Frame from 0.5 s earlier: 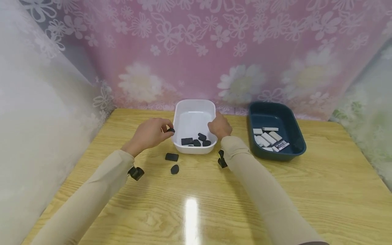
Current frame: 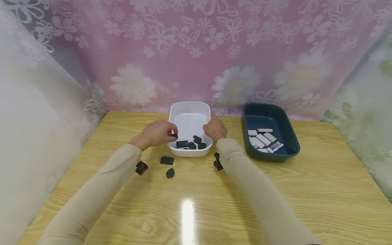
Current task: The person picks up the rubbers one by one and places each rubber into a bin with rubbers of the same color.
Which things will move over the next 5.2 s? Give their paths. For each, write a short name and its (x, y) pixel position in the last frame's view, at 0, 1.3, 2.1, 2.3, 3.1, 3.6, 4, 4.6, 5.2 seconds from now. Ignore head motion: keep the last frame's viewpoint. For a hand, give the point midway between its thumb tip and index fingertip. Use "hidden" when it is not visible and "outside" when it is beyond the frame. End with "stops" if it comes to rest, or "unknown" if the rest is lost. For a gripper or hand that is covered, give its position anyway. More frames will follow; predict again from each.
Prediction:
black oval rubber: (170, 173) (170, 173) (169, 172) (169, 172) (177, 126) (179, 131) (179, 132) (179, 137) (179, 137)
left hand: (181, 138) (172, 168) (176, 173) (176, 173) (183, 129) (184, 133) (184, 134) (168, 136) (174, 162)

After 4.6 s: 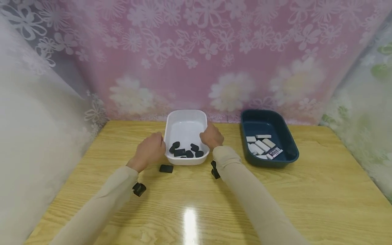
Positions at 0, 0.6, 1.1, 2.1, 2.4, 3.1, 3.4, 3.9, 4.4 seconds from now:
black rectangular rubber: (166, 169) (166, 169) (161, 169) (171, 132) (178, 133) (186, 140) stops
left hand: (166, 143) (172, 169) (165, 169) (175, 135) (182, 136) (191, 136) (183, 132) (168, 130) (162, 134)

